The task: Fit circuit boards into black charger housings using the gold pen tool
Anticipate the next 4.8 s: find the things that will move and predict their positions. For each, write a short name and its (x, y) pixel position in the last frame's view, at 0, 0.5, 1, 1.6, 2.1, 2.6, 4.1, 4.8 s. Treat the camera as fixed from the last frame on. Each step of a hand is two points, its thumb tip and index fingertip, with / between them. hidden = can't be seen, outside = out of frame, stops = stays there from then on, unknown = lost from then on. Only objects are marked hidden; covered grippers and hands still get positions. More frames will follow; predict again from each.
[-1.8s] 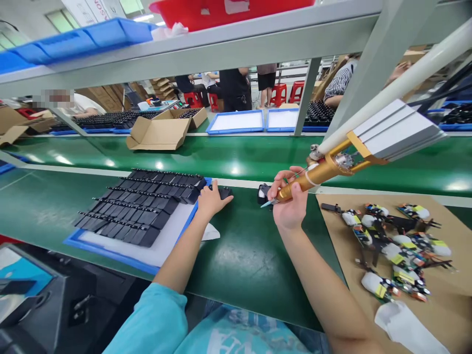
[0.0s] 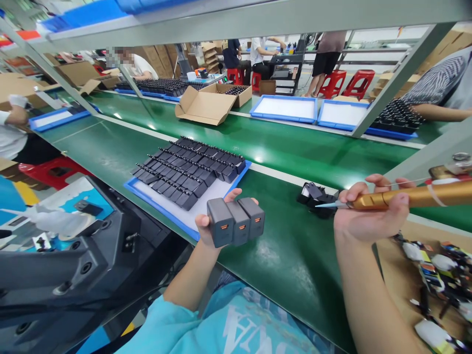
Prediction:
gold pen dispenser tool: (417, 197) (411, 198) (404, 198) (411, 197) (401, 198) (409, 198) (437, 190) (436, 192)
bunch of three black chargers: (235, 221) (237, 223) (211, 190) (224, 185) (220, 184) (220, 184) hidden hidden
left hand: (207, 216)/(242, 188) (209, 223)/(242, 193) (218, 197)/(210, 178) (230, 191)/(229, 177) (209, 199)/(206, 186) (216, 196)/(211, 194) (283, 212)/(297, 189) (294, 212)/(292, 192)
right hand: (404, 195)/(400, 184) (404, 195)/(399, 185) (404, 195)/(397, 183) (401, 195)/(397, 182) (402, 196)/(397, 183) (402, 195)/(396, 182) (395, 189)/(400, 178) (396, 190)/(396, 179)

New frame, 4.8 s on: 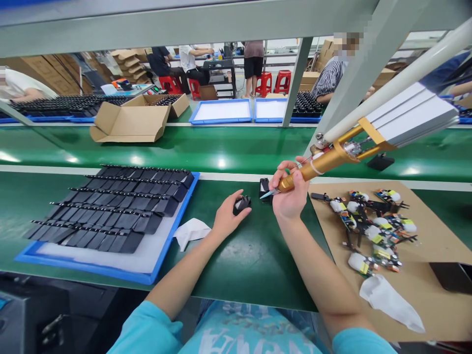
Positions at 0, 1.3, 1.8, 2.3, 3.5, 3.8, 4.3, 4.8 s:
gold pen dispenser tool: (319, 165) (318, 170) (313, 171) (313, 176) (313, 168) (311, 168) (310, 171) (313, 166)
black charger housing: (242, 205) (242, 209) (246, 209) (251, 211) (243, 214) hidden hidden hidden
left hand: (248, 210)/(242, 192) (248, 215)/(246, 199) (250, 215)/(248, 200) (256, 219)/(253, 202) (250, 214)/(253, 210) (252, 217)/(254, 213) (252, 221)/(255, 209) (204, 192)/(201, 182)
right hand: (297, 171)/(298, 161) (298, 178)/(287, 176) (307, 183)/(291, 166) (305, 191)/(284, 174) (324, 175)/(295, 161) stops

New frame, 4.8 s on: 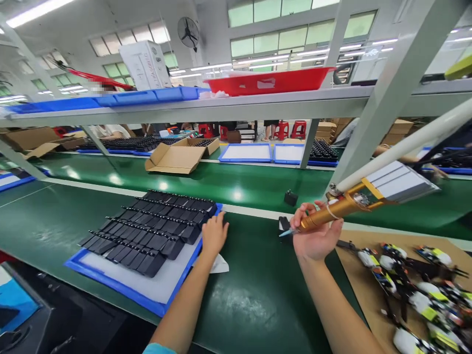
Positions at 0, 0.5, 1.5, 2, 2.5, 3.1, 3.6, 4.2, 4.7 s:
black charger housing: (291, 198) (291, 198) (256, 246) (254, 247) (254, 248) (263, 242) (266, 249) (265, 238) (266, 238)
left hand: (227, 223)/(225, 213) (271, 209)/(264, 193) (269, 249)/(265, 231) (268, 247)/(267, 235) (269, 255)/(267, 239) (264, 243)/(264, 229) (264, 265)/(268, 246) (264, 251)/(264, 237) (265, 252)/(265, 236)

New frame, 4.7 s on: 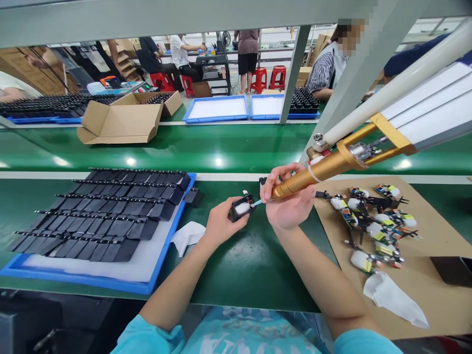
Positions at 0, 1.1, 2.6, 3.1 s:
black charger housing: (240, 207) (245, 209) (246, 214) (224, 202)
left hand: (245, 215)/(243, 200) (247, 217)/(247, 205) (251, 219)/(253, 206) (217, 185)/(229, 183)
right hand: (314, 183)/(290, 168) (317, 181)/(293, 164) (318, 177)/(297, 162) (318, 175)/(299, 161)

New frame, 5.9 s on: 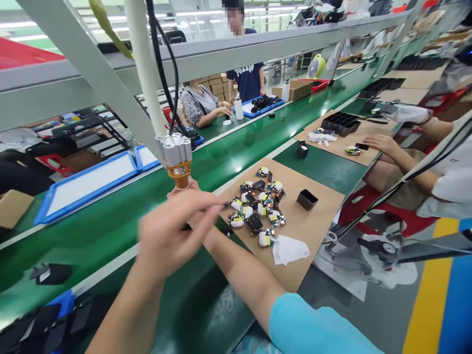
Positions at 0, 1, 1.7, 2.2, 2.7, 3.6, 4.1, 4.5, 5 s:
gold pen dispenser tool: (181, 177) (157, 189) (175, 188) (165, 202) (157, 207) (150, 211) (151, 212) (148, 215) (141, 220)
black charger housing: (52, 273) (52, 273) (52, 273) outside outside (121, 309) (121, 309) (124, 304) (135, 302)
left hand: (207, 207)/(213, 201) (242, 219)/(242, 203) (172, 253)/(157, 242) outside unknown
right hand: (171, 193)/(176, 191) (137, 217)/(153, 204) (151, 206)/(159, 194) (142, 219)/(152, 201) (139, 221)/(144, 206) (124, 234)/(132, 219) (125, 234)/(133, 218) (121, 238)/(130, 221) (121, 240)/(128, 224)

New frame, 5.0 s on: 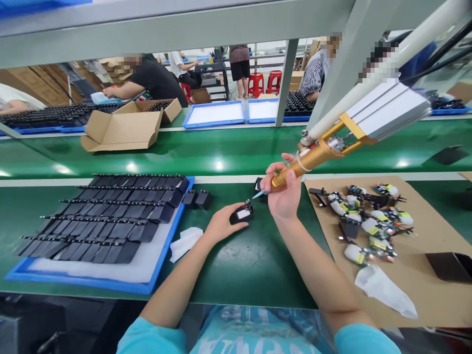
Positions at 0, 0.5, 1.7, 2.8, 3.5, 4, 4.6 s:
gold pen dispenser tool: (307, 162) (304, 170) (301, 176) (309, 160) stops
black charger housing: (242, 213) (233, 208) (244, 213) (238, 215) (244, 218) (208, 197) (204, 197)
left hand: (246, 222)/(246, 204) (240, 215)/(236, 204) (250, 220)/(246, 204) (245, 217)/(249, 209) (250, 223)/(254, 212) (222, 201)/(217, 187) (214, 198)/(200, 183)
right hand: (289, 169)/(284, 158) (295, 178)/(279, 167) (294, 187)/(274, 179) (311, 167)/(290, 157) stops

